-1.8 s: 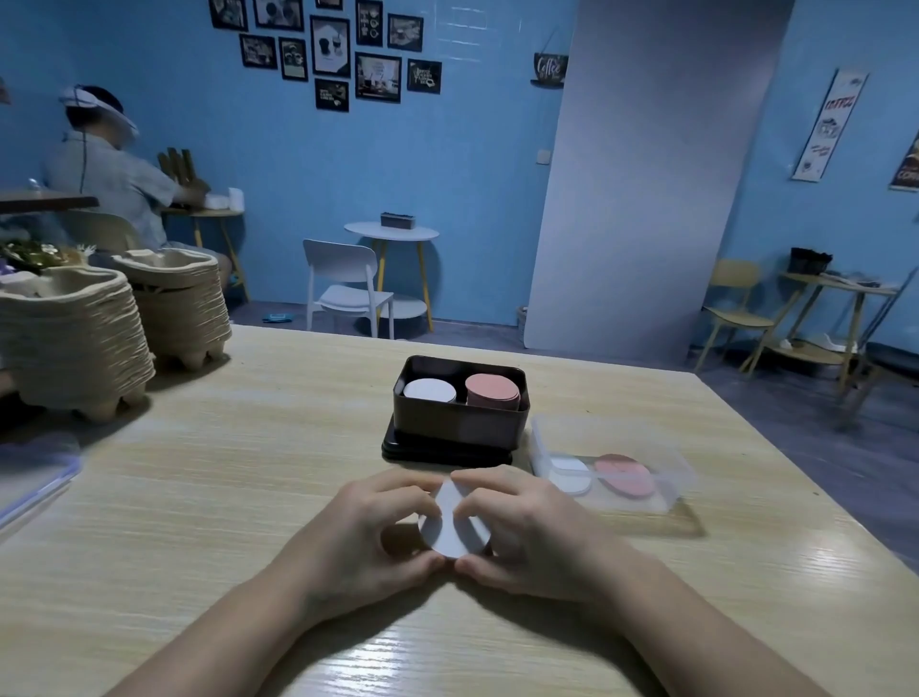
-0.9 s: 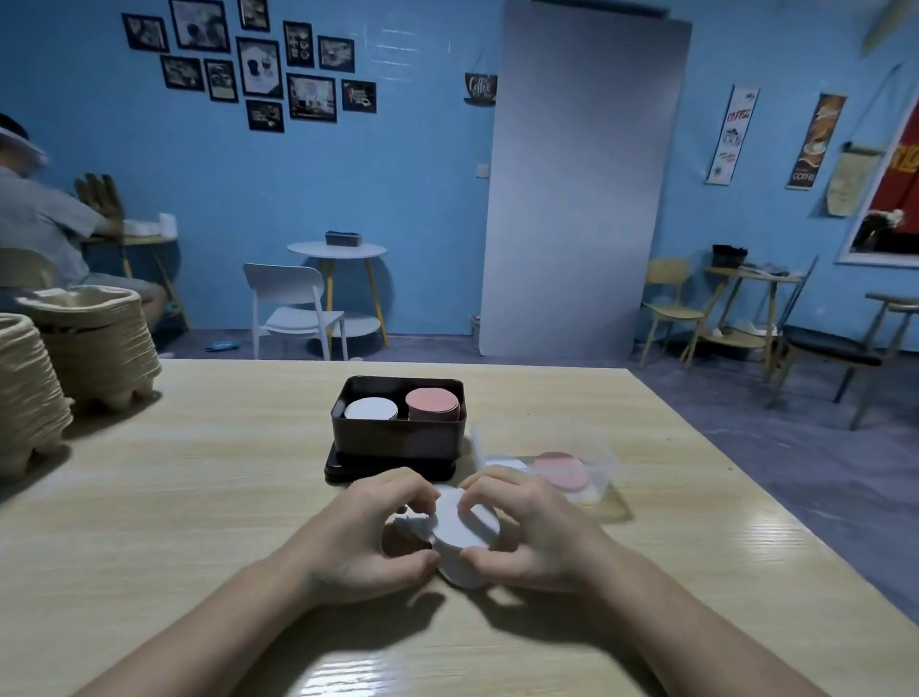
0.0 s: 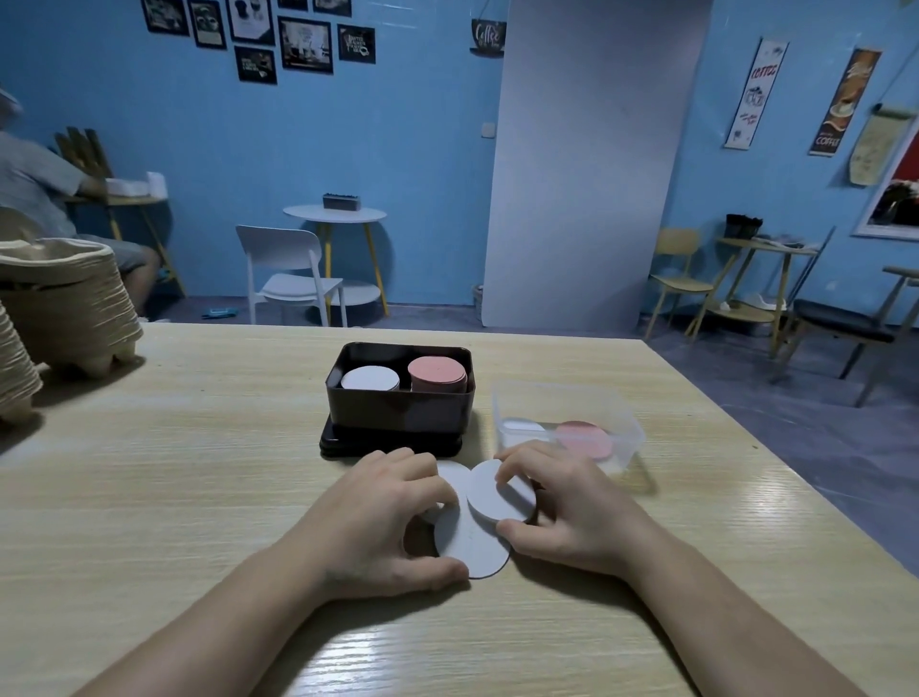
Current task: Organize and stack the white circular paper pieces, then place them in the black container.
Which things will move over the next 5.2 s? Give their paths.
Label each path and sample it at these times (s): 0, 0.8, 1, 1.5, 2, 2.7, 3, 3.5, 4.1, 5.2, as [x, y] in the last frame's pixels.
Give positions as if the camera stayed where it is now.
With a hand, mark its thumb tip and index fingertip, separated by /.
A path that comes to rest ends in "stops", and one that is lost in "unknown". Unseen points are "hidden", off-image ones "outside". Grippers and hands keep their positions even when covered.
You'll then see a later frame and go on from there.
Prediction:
first stack of white paper circles: [501, 492] [498, 491] [482, 497] [449, 494] [458, 494] [458, 501] [462, 504] [479, 495] [452, 494] [459, 498]
second stack of white paper circles: [462, 529] [416, 509] [430, 498] [439, 495] [435, 502] [433, 508] [429, 509] [411, 499] [442, 495] [445, 504]
left hand: [471, 577]/[455, 517] [413, 545]/[405, 485] [434, 536]/[421, 477] [451, 524]/[432, 463] [450, 527]/[433, 479] [448, 542]/[426, 510] [451, 545]/[430, 501] [425, 542]/[397, 500] [450, 541]/[424, 491] [452, 533]/[426, 503]
right hand: [502, 528]/[504, 490] [497, 528]/[504, 490] [482, 534]/[486, 491] [459, 535]/[457, 463] [457, 528]/[460, 470] [457, 542]/[470, 506] [463, 544]/[481, 504] [471, 536]/[497, 499] [453, 543]/[461, 492] [461, 538]/[472, 500]

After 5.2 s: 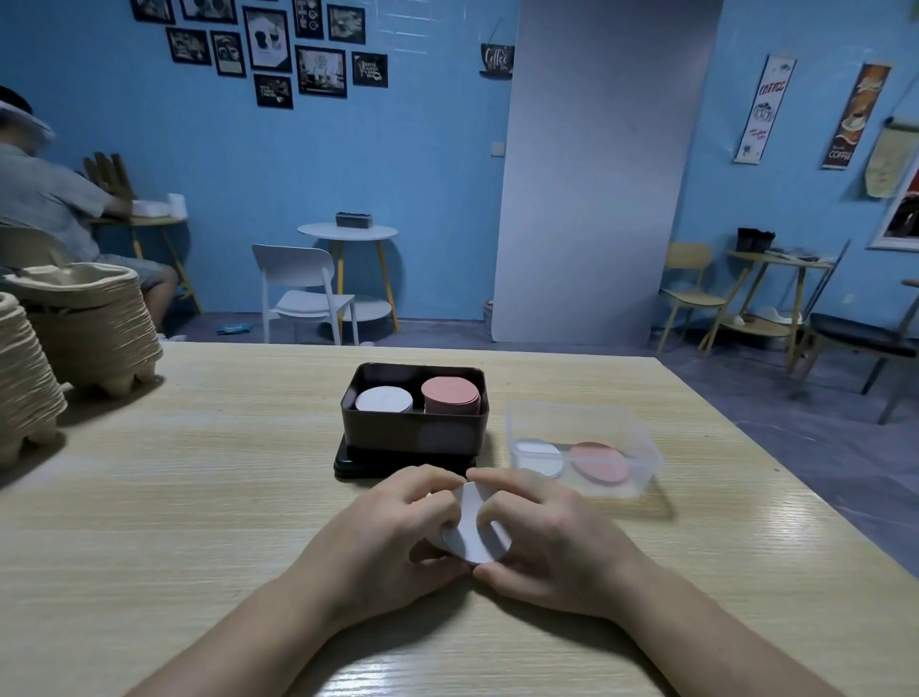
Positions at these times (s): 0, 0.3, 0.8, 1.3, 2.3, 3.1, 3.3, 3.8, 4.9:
first stack of white paper circles: [474, 523] [492, 522] [496, 520] [489, 524] [437, 505] [450, 519] [453, 522] [453, 519] [386, 382]
second stack of white paper circles: [459, 529] [448, 522] [436, 520] [405, 519] [421, 516] [407, 532] [407, 532] [407, 532] [407, 517]
left hand: [467, 559]/[441, 528] [471, 561]/[453, 506] [454, 546]/[457, 489] [410, 538]/[405, 495] [438, 545]/[417, 480] [439, 557]/[427, 523] [446, 561]/[430, 521] [443, 558]/[427, 527] [391, 501]/[382, 493]
right hand: [476, 564]/[487, 525] [483, 563]/[507, 523] [486, 563]/[510, 524] [482, 568]/[504, 529] [442, 543]/[463, 517] [446, 562]/[466, 522] [448, 571]/[469, 531] [453, 560]/[466, 526] [382, 400]/[401, 383]

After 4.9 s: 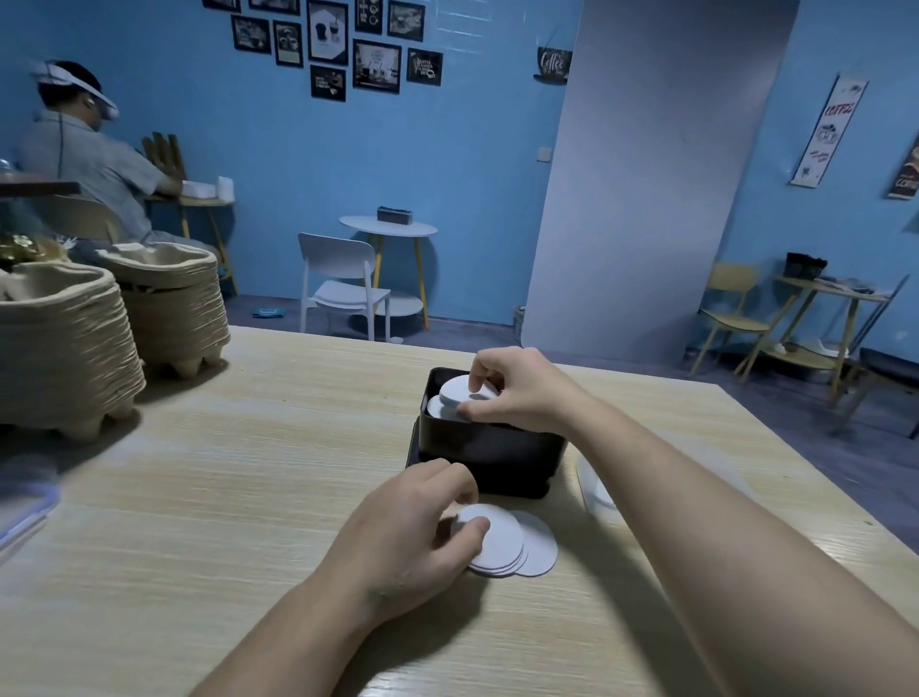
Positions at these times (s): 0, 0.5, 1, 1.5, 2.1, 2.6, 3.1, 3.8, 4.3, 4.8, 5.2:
second stack of white paper circles: [495, 539] [496, 538] [500, 539] [493, 540] [514, 536] [506, 526] [517, 521] [518, 530] [525, 533] [523, 533] [514, 531]
left hand: [482, 520]/[470, 510] [482, 518]/[467, 511] [479, 519]/[467, 517] [453, 521]/[455, 516] [495, 563]/[487, 519] [478, 536]/[472, 496] [520, 552]/[506, 510] [520, 572]/[500, 537] [524, 571]/[513, 546] [505, 569]/[493, 516] [491, 546]/[467, 515]
right hand: [461, 409]/[480, 393] [457, 417]/[472, 411] [502, 413]/[510, 417] [488, 575]/[488, 507] [537, 553]/[533, 503] [547, 542]/[554, 508] [526, 558]/[522, 495] [526, 572]/[544, 548] [529, 569]/[544, 550] [548, 565]/[549, 540] [552, 564]/[558, 539]

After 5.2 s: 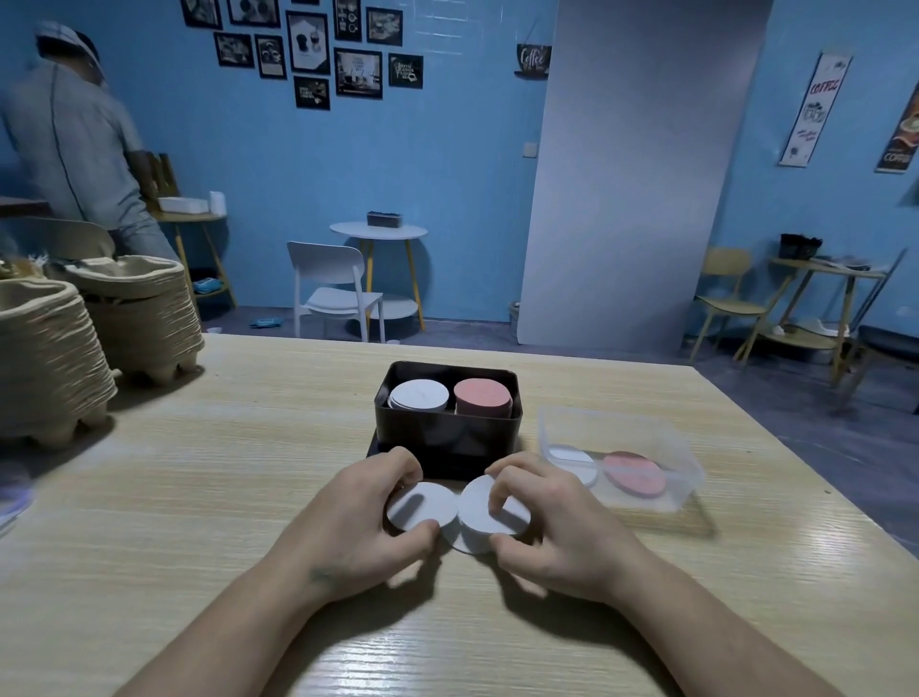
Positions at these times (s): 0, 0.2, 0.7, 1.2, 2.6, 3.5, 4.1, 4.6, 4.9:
second stack of white paper circles: [459, 512] [458, 508] [462, 508] [466, 510] [480, 514] [461, 511] [474, 511] [469, 515] [469, 506]
left hand: [434, 526]/[414, 498] [438, 513]/[416, 493] [462, 530]/[445, 498] [462, 541]/[440, 501] [472, 557]/[446, 513] [477, 543]/[447, 498] [466, 535]/[461, 491] [456, 548]/[443, 516] [457, 543]/[448, 505]
right hand: [494, 540]/[501, 516] [484, 549]/[495, 518] [465, 544]/[468, 497] [466, 539]/[480, 512] [493, 542]/[520, 523] [465, 547]/[475, 520] [471, 550]/[477, 494] [472, 558]/[478, 523] [473, 552]/[481, 519]

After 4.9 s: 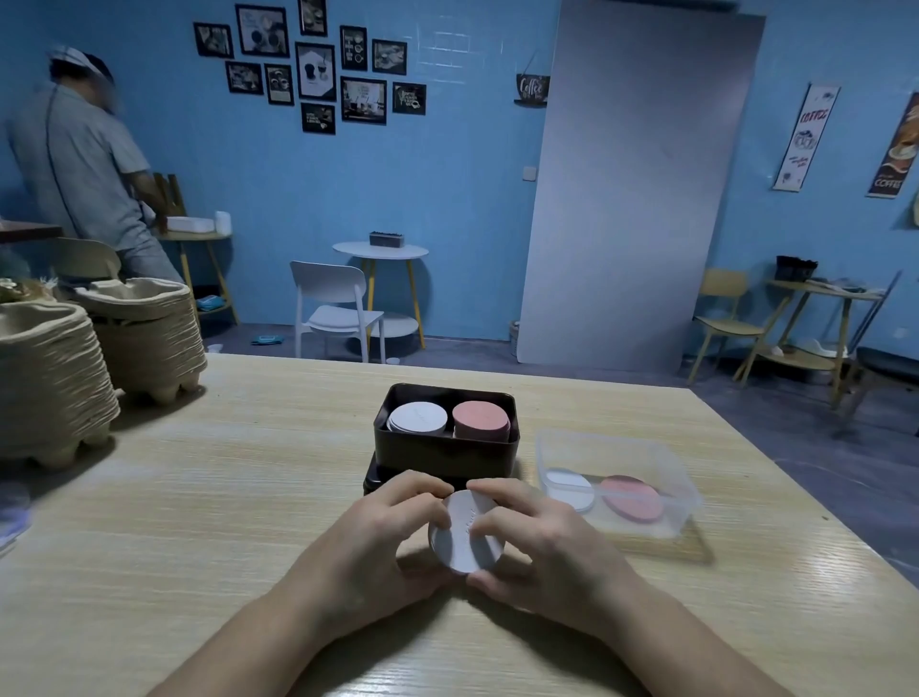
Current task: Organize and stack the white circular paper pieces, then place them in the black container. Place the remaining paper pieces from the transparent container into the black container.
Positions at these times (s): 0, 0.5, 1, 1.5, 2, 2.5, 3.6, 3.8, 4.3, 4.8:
second stack of white paper circles: [467, 532] [464, 532] [454, 411] [410, 408] [413, 412] [413, 412] [413, 412] [413, 412] [413, 412] hidden
white paper circle: [569, 490] [569, 490] [569, 490] [569, 490] [569, 490] [569, 490] [566, 470] [554, 421] [436, 400] [410, 409]
left hand: [454, 569]/[446, 530] [453, 569]/[444, 530] [408, 506]/[396, 497] [416, 515]/[396, 517] [426, 526]/[404, 532] [443, 537]/[417, 543] [445, 544]/[420, 546] [444, 539]/[434, 536] [459, 574]/[465, 529] [465, 583]/[469, 532]
right hand: [470, 578]/[478, 545] [466, 575]/[480, 547] [450, 438]/[470, 423] [404, 421]/[418, 414] [473, 388]/[480, 398] [571, 485]/[570, 476] [584, 487]/[570, 458] [564, 446]/[559, 417] [435, 415]/[442, 392] [407, 425]/[427, 410]

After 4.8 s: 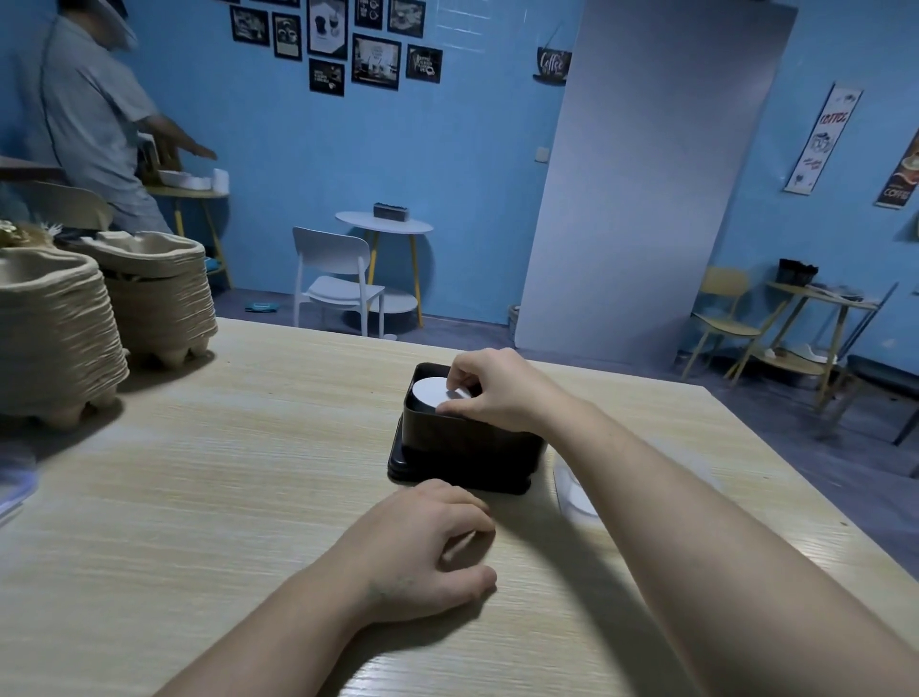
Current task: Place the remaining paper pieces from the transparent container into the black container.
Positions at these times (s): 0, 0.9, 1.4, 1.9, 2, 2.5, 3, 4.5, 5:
white paper circle: [584, 497] [591, 490] [593, 479] [561, 391] [523, 381] [439, 389] stops
pink paper circle: [658, 500] [658, 500] [658, 500] [658, 500] [658, 500] [658, 500] [658, 500] [647, 493] [621, 454]
right hand: [436, 407]/[454, 392] [607, 479]/[579, 478] [605, 494]/[582, 469] [569, 411]/[565, 382] [530, 404]/[530, 374] [435, 402]/[450, 380] [511, 380]/[540, 384] [659, 477]/[627, 486] [629, 461]/[614, 429]

